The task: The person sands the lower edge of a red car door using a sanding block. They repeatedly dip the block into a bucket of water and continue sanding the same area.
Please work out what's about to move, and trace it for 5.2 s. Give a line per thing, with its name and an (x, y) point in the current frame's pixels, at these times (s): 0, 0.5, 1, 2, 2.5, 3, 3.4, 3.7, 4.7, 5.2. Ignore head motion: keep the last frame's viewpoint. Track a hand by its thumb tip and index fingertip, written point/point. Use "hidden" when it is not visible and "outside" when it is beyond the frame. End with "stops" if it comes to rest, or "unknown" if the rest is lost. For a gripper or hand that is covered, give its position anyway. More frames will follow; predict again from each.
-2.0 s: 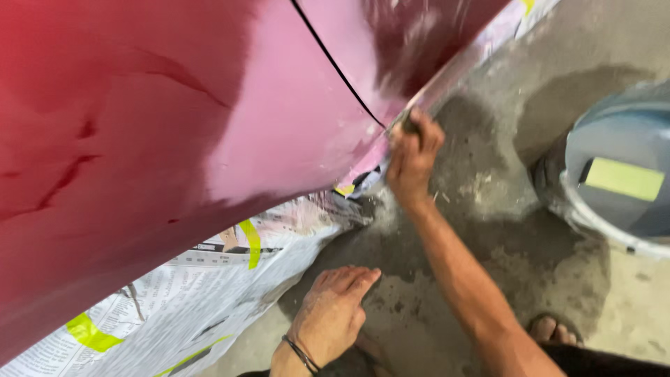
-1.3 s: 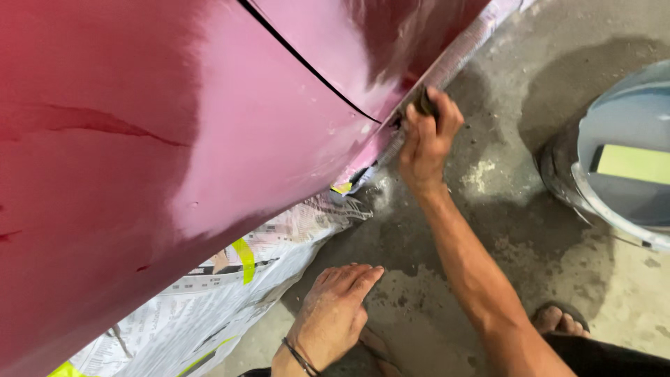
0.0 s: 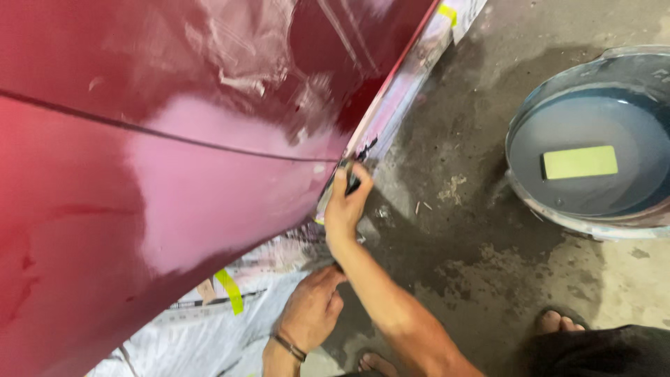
dark sandpaper sheet: (349, 178) (365, 146) (395, 115) (378, 128) (356, 167) (342, 189) (369, 143) (392, 106) (366, 147) (350, 176)
left hand: (329, 299)/(342, 274) (317, 307)/(331, 278) (348, 251)/(322, 215) (343, 241)/(324, 209) (340, 238)/(326, 208) (340, 239)/(331, 216) (347, 237)/(336, 209) (340, 232)/(326, 201) (350, 202)/(336, 170) (340, 232)/(325, 202)
right hand: (349, 160)/(364, 155) (359, 144)/(369, 145) (381, 121)/(385, 119) (360, 145)/(373, 138) (349, 160)/(362, 153) (341, 170)/(356, 162) (361, 139)/(374, 131) (372, 119)/(387, 116) (362, 137)/(379, 119) (343, 160)/(355, 154)

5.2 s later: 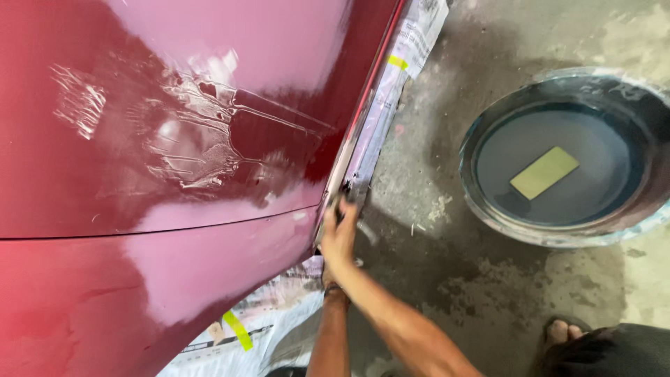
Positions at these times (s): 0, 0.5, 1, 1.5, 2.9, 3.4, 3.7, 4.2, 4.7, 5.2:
dark sandpaper sheet: (339, 207) (329, 231) (334, 229) (348, 182) (365, 135) (363, 141) (342, 205) (353, 171) (354, 165) (339, 204)
right hand: (330, 194)/(341, 186) (325, 211)/(338, 202) (328, 214)/(338, 205) (342, 186)/(350, 176) (349, 152)/(359, 147) (347, 161)/(358, 155) (335, 195)/(345, 190) (340, 176)/(353, 170) (342, 165)/(354, 158) (333, 193)/(345, 183)

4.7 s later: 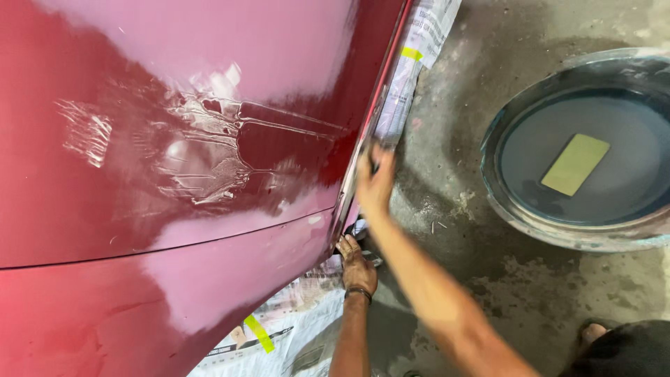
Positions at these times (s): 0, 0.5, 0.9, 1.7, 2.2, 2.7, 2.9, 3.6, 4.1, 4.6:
dark sandpaper sheet: (372, 160) (358, 200) (359, 206) (376, 147) (361, 184) (350, 219) (373, 153) (409, 211) (426, 211) (372, 174)
left hand: (370, 257)/(346, 232) (371, 260)/(348, 234) (369, 261)/(348, 234) (369, 258)/(346, 232) (377, 258)/(356, 235) (372, 255)/(348, 229) (371, 255)/(346, 230) (365, 255)/(352, 241) (584, 149)/(579, 164) (329, 215)/(326, 196)
right hand: (359, 161)/(371, 154) (352, 190)/(364, 180) (355, 195)/(360, 185) (364, 160)/(375, 154) (355, 182)/(364, 172) (341, 209)/(354, 198) (360, 159)/(373, 152) (419, 204)/(393, 198) (436, 190)/(415, 188) (391, 166)/(388, 162)

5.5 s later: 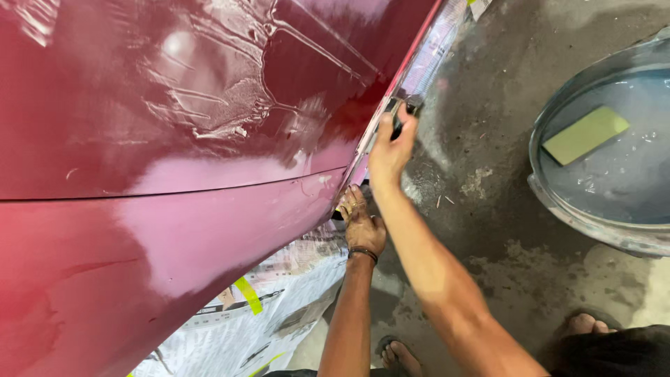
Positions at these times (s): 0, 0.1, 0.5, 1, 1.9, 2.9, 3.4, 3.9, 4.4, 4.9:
dark sandpaper sheet: (396, 118) (372, 164) (385, 140) (360, 178) (369, 159) (363, 172) (355, 190) (430, 169) (643, 90) (544, 78)
right hand: (379, 135)/(391, 124) (363, 159)/(379, 146) (368, 149)/(382, 140) (359, 159)/(373, 149) (356, 161)/(372, 155) (359, 160)/(372, 152) (366, 177)/(369, 171) (457, 135)/(431, 135) (639, 100)/(649, 69) (538, 103)/(539, 80)

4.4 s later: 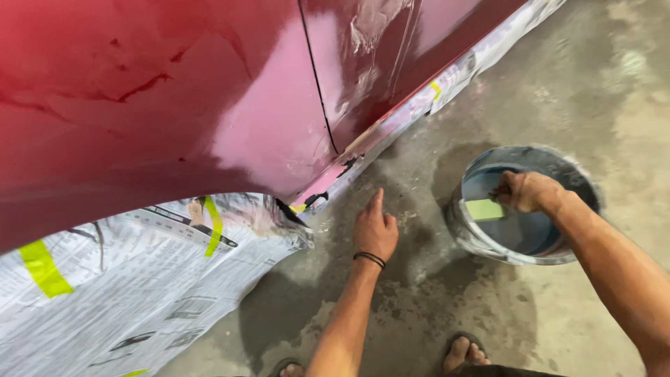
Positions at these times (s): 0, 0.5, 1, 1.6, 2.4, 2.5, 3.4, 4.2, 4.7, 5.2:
dark sandpaper sheet: (502, 192) (472, 153) (406, 172) (380, 172) (393, 157) (375, 161) (367, 151) (352, 163) (337, 176) (359, 157)
wooden sanding block: hidden hidden (424, 162) (512, 223) stops
left hand: (378, 216)/(370, 190) (386, 205)/(384, 189) (391, 176)/(406, 169) (372, 180)/(381, 172) (374, 186)/(372, 164) (359, 219)/(358, 192) (291, 282)/(294, 267) (302, 286)/(303, 272) (304, 286)/(306, 272) (300, 291)/(301, 274)
right hand: (501, 196)/(505, 182) (468, 164)/(466, 156) (437, 187)/(423, 169) (505, 184)/(499, 178) (390, 140)/(383, 141) (379, 140)/(378, 144) (371, 138)/(374, 142) (363, 142)/(366, 143) (350, 151)/(356, 152) (355, 151)/(357, 158)

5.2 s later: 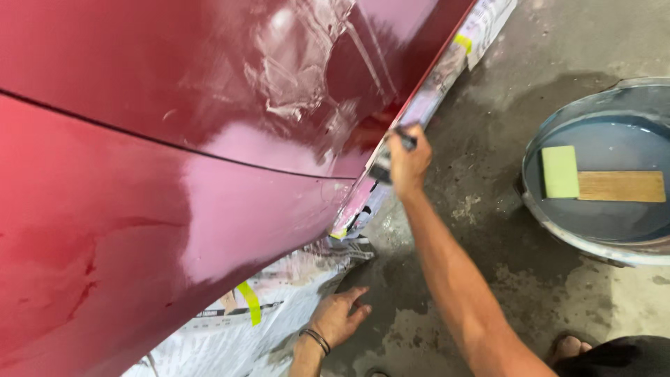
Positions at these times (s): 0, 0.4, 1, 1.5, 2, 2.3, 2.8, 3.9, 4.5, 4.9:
dark sandpaper sheet: (389, 154) (389, 157) (383, 164) (401, 141) (372, 190) (359, 206) (357, 205) (393, 169) (400, 148) (401, 147)
left hand: (367, 310)/(365, 290) (368, 315)/(365, 294) (371, 315)/(368, 291) (372, 321)/(368, 295) (378, 316)/(375, 293) (373, 319)/(371, 295) (358, 339)/(357, 314) (385, 327)/(389, 306) (375, 324)/(382, 297) (378, 323)/(386, 295)
right hand: (383, 149)/(389, 156) (381, 150)/(391, 159) (388, 142)/(392, 146) (398, 126)/(403, 131) (374, 164)/(383, 171) (359, 191)/(363, 189) (365, 186)/(371, 186) (393, 156)/(399, 156) (397, 141)/(402, 141) (399, 135)/(404, 136)

